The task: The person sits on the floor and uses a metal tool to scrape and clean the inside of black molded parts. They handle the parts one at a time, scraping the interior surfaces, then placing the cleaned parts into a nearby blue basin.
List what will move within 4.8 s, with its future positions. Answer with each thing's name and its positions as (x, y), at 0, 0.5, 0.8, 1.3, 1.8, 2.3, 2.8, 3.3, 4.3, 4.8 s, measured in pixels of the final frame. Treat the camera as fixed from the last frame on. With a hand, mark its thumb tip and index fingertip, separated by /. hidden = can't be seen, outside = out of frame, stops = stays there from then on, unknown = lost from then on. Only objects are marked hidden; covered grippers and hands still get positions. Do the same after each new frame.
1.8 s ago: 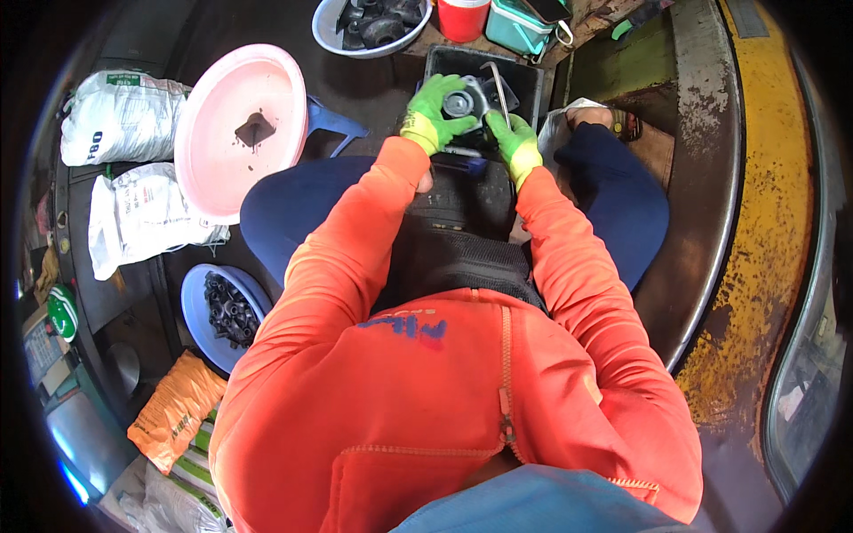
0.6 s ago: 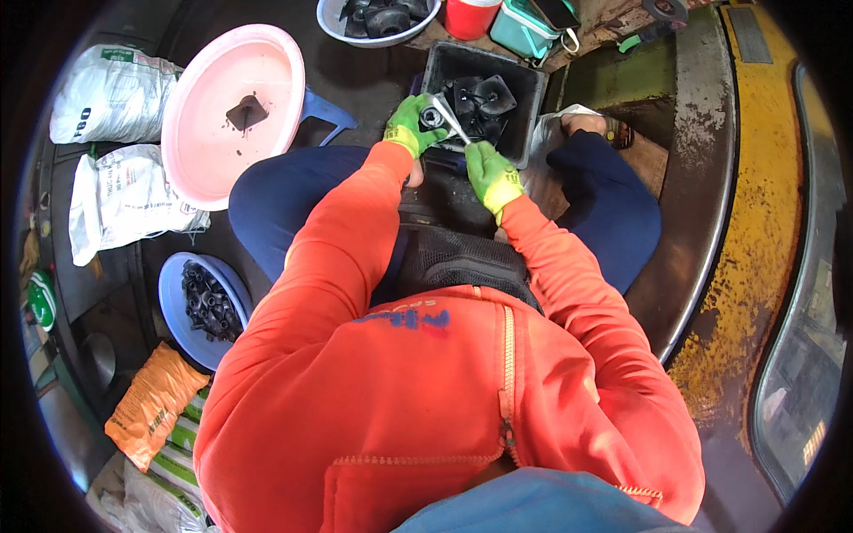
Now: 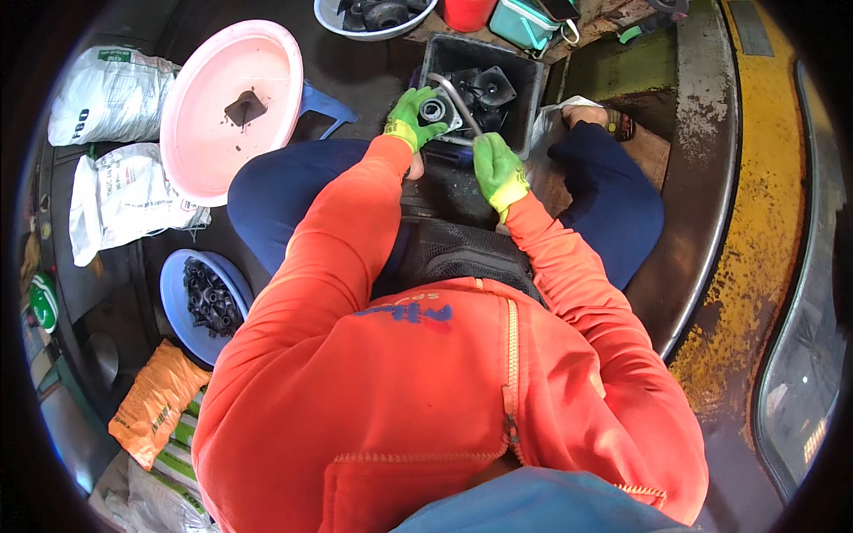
L-shaped metal scraping tool: (460, 104) (454, 114) (457, 108) (457, 123) (525, 96) (437, 131) (433, 146) (434, 113) (388, 76) (477, 40)
black molded horn-shaped part: (436, 111) (435, 113) (436, 112) (435, 112) outside hidden hidden hidden hidden hidden
left hand: (441, 128)/(431, 92) (442, 131)/(435, 95) (438, 130)/(431, 92) (440, 131)/(432, 94) outside (443, 94)/(460, 90) (448, 96)/(460, 109) (435, 68)/(440, 73) (351, 29)/(368, 21) outside
right hand: (475, 142)/(474, 144) (473, 146)/(472, 150) (474, 144)/(475, 148) (475, 146)/(480, 155) (530, 140)/(518, 149) (557, 199)/(566, 168) outside outside/(739, 524) unknown

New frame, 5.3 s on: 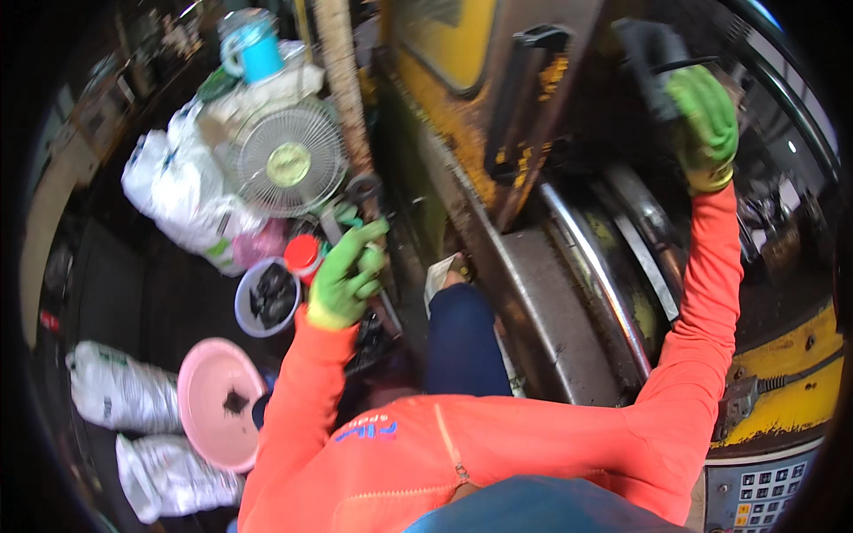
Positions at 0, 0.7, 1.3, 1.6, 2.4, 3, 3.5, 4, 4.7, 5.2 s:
L-shaped metal scraping tool: (382, 300) (204, 413) (202, 401) (258, 351) (351, 381) (343, 389) stops
black molded horn-shaped part: (653, 64) (215, 386) (237, 397) stops
yellow sliding machine door with window: (473, 67) (469, 59) (468, 68) (451, 117) (568, 164) (587, 135) stops
left hand: (360, 248)/(379, 229) (208, 399)/(213, 402) (214, 392)/(211, 385) (241, 335)/(237, 322) (345, 355)/(348, 354) (335, 361)/(333, 368) stops
right hand: (683, 104)/(670, 81) (523, 82)/(544, 72) (524, 139)/(539, 125) (537, 215)/(592, 212) (680, 298)/(694, 291) (687, 311)/(698, 298) stops

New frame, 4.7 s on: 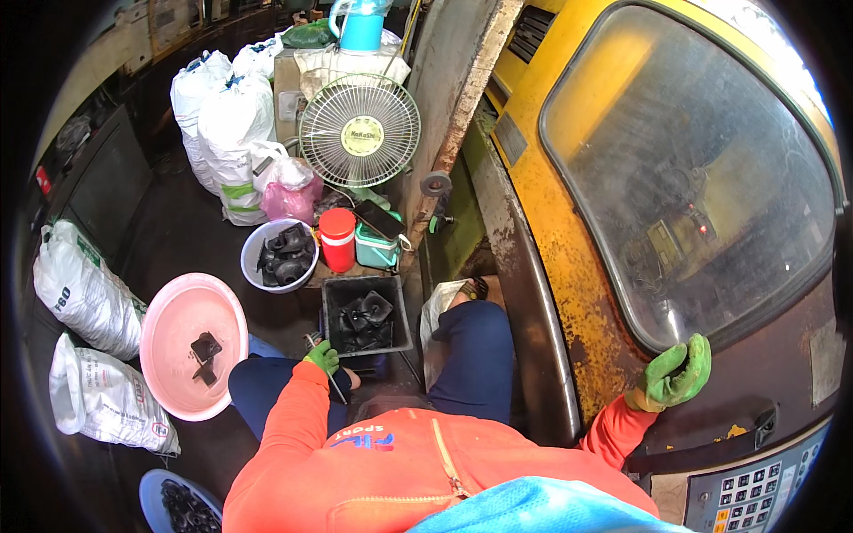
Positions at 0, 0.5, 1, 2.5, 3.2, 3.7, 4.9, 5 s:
L-shaped metal scraping tool: (327, 370) (327, 371) (323, 357) (386, 257) (368, 303) (351, 339) (352, 332) (359, 346)
black molded horn-shaped part: (375, 306) (375, 306) (375, 306) (351, 304) (346, 321) (343, 333) stops
left hand: (324, 337)/(326, 347) (323, 339)/(325, 347) (327, 337)/(330, 339) (347, 303)/(342, 298) (356, 329)/(341, 308) (347, 342)/(335, 322) stops
right hand: (686, 348)/(698, 338) (687, 347)/(699, 338) (693, 349)/(705, 337) (379, 278)/(385, 284) (368, 321)/(370, 326) (367, 351)/(374, 356) (372, 355)/(374, 355) (375, 356)/(382, 358)

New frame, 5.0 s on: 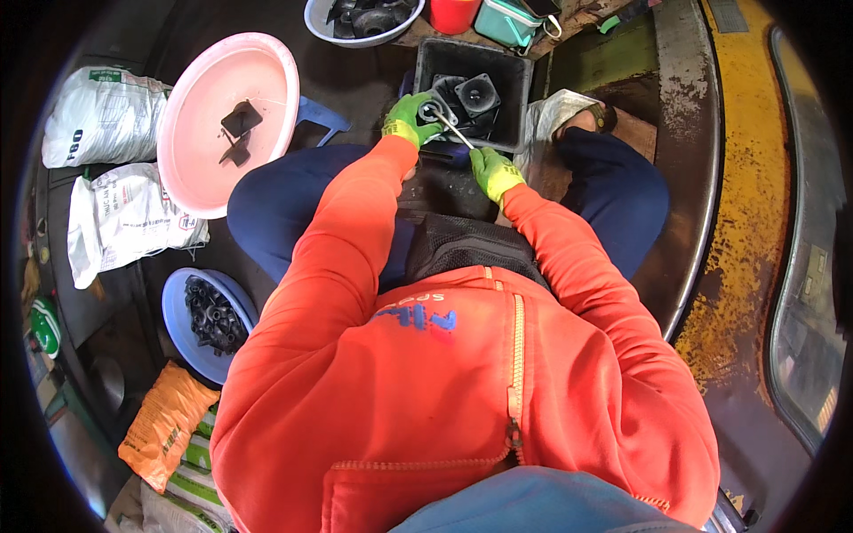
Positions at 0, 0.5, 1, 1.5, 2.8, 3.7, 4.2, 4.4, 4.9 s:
L-shaped metal scraping tool: (453, 129) (450, 125) (454, 110) (449, 122) (453, 131) (530, 109) (534, 102) (510, 116) (514, 121)
black molded horn-shaped part: (433, 112) (432, 113) (434, 114) (431, 113) (432, 114) (469, 74) (475, 82) (484, 93) (490, 100)
left hand: (435, 127)/(429, 99) (437, 127)/(427, 99) (438, 131)/(429, 99) (435, 130)/(425, 98) (436, 130)/(425, 99) (502, 79)/(497, 62) (505, 91)/(506, 70) (504, 95)/(506, 74) (504, 106)/(507, 86)
right hand: (471, 148)/(476, 153) (468, 150)/(471, 155) (471, 149)/(473, 154) (467, 153)/(468, 158) (470, 152)/(476, 158) (550, 165)/(552, 142) (555, 159)/(557, 139) (544, 163)/(548, 143) (549, 167)/(552, 142)

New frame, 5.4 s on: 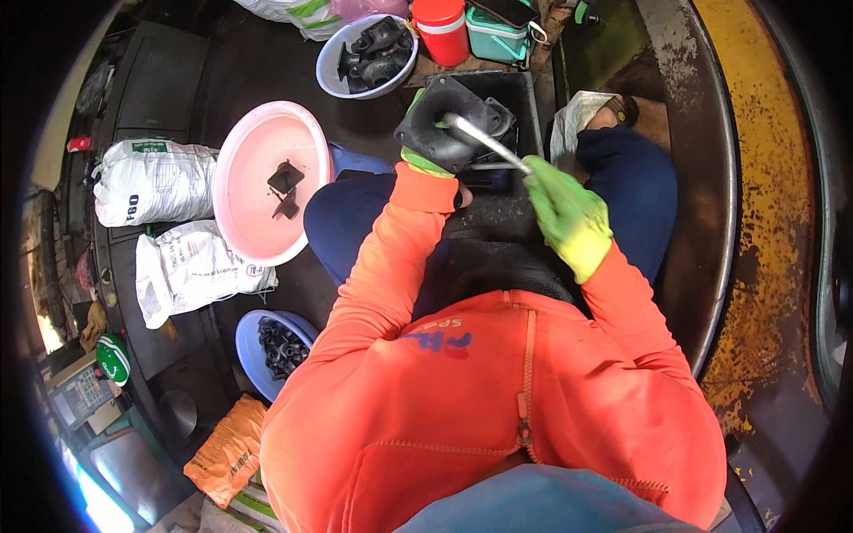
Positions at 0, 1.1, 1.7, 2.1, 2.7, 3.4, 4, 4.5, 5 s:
L-shaped metal scraping tool: (490, 143) (596, 89) (567, 96) (537, 93) (469, 153) (462, 148) (463, 144) (469, 159) (505, 119)
black molded horn-shaped part: (445, 124) (380, 43) (393, 51) (393, 51) hidden hidden hidden hidden hidden
black molded horn-shaped part: (492, 119) (492, 119) (490, 103) (490, 119) (450, 145) (449, 145) (450, 145) (451, 146) (438, 107)
left hand: (483, 112)/(476, 105) (385, 60)/(388, 56) (490, 116)/(486, 110) (491, 144)/(471, 116) (460, 154)/(447, 131) (462, 154)/(450, 130) (460, 153)/(448, 132) (461, 154)/(450, 133) (470, 90)/(460, 86)
right hand: (535, 187)/(531, 161) (602, 144)/(579, 136) (564, 134)/(551, 136) (512, 125)/(517, 117) (485, 168)/(490, 164) (484, 169)/(491, 165) (486, 169)/(495, 171) (484, 172)/(493, 170) (544, 174)/(541, 140)

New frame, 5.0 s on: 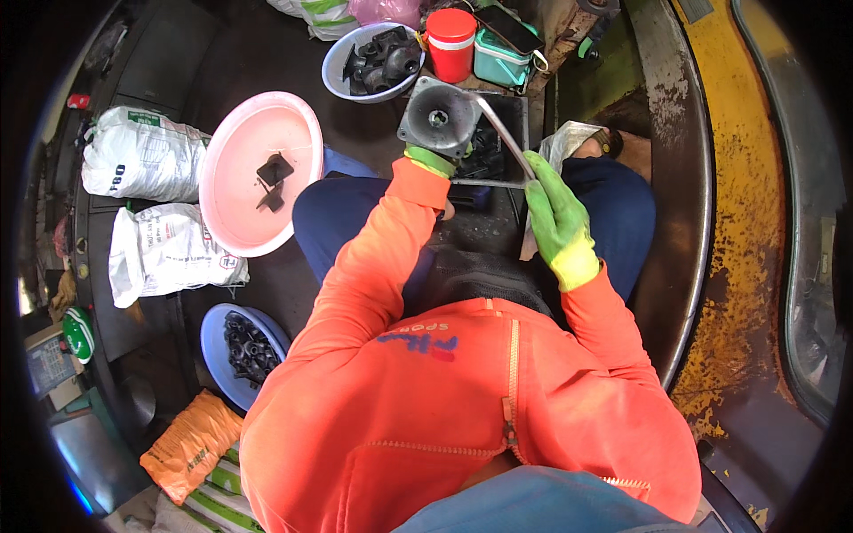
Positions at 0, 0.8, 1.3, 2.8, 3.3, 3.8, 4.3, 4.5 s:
L-shaped metal scraping tool: (505, 136) (488, 163) (517, 161) (493, 167) (488, 174) (500, 172) (554, 144) (574, 145)
black molded horn-shaped part: (440, 119) (485, 137) (463, 131) (469, 144) (469, 144) (454, 135) (377, 50) (366, 55)
left hand: (472, 106)/(463, 101) (494, 123)/(484, 104) (473, 129)/(473, 112) (490, 141)/(486, 126) (492, 141)/(490, 125) (491, 144)/(490, 130) (359, 50)/(363, 50) (422, 76)/(426, 75)
right hand: (535, 190)/(535, 159) (521, 206)/(516, 184) (533, 210)/(529, 190) (521, 219)/(520, 210) (524, 215)/(518, 209) (520, 223)/(512, 217) (562, 190)/(535, 196) (574, 186)/(547, 188)

